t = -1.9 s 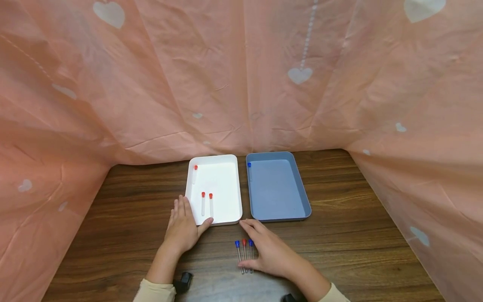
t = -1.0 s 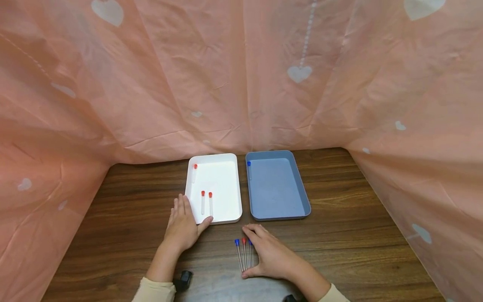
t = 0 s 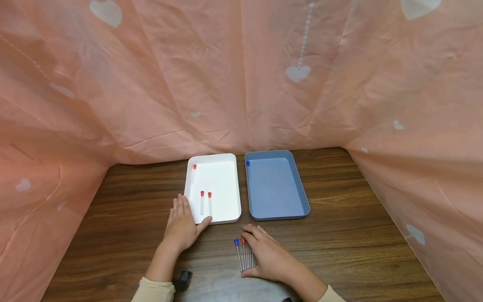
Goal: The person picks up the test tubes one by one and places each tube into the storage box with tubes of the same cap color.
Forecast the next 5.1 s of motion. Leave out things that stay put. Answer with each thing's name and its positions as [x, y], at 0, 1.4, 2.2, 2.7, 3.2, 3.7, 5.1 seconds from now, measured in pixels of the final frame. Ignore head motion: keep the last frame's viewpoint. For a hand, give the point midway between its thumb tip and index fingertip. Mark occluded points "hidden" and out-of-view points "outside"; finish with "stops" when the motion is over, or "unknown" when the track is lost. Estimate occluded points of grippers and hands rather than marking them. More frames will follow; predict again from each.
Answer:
clear test tube with red cap: [244, 253] hidden [244, 248] [244, 246] [244, 243] [245, 235] [236, 214]

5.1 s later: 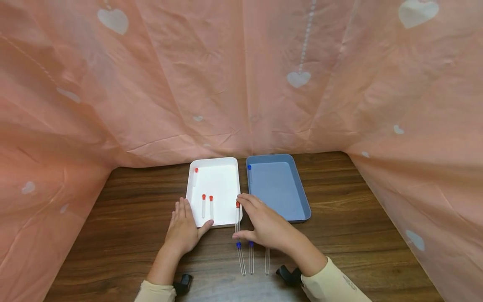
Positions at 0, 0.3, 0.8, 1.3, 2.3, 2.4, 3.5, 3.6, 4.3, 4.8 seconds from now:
clear test tube with red cap: [238, 217] [237, 212] [237, 209] [235, 205] [226, 198] [225, 197] [222, 198] [222, 197] [221, 200] [221, 202]
right hand: [239, 216] [239, 212] [239, 208] [237, 205] [227, 198] [227, 197] [224, 198] [224, 198] [223, 201] [224, 202]

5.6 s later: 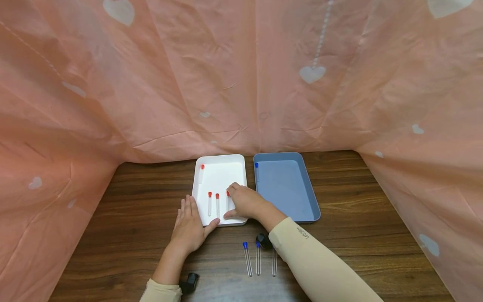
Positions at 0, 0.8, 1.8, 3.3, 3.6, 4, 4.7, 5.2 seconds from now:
right hand: [230, 203] [230, 204] [230, 205] [228, 203] [233, 199] [245, 200] [276, 199] [302, 200]

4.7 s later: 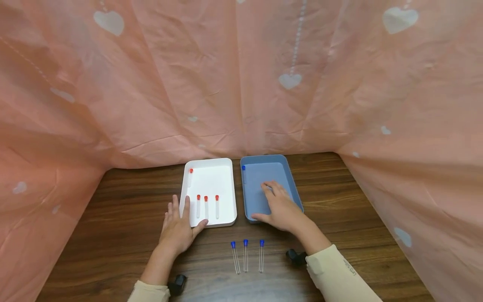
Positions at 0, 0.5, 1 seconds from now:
right hand: [262, 198] [286, 198] [291, 201]

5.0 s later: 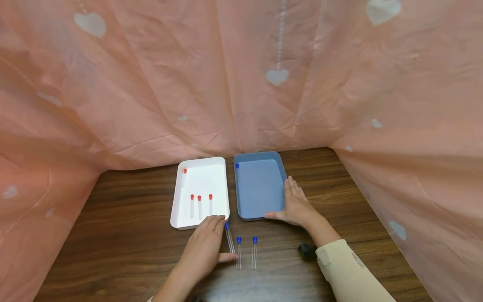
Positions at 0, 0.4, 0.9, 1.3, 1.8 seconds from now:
clear test tube with blue cap: [230, 238] [239, 227] [243, 218] [244, 209] [248, 201]
left hand: [237, 237] [246, 227] [249, 218] [250, 210] [253, 202]

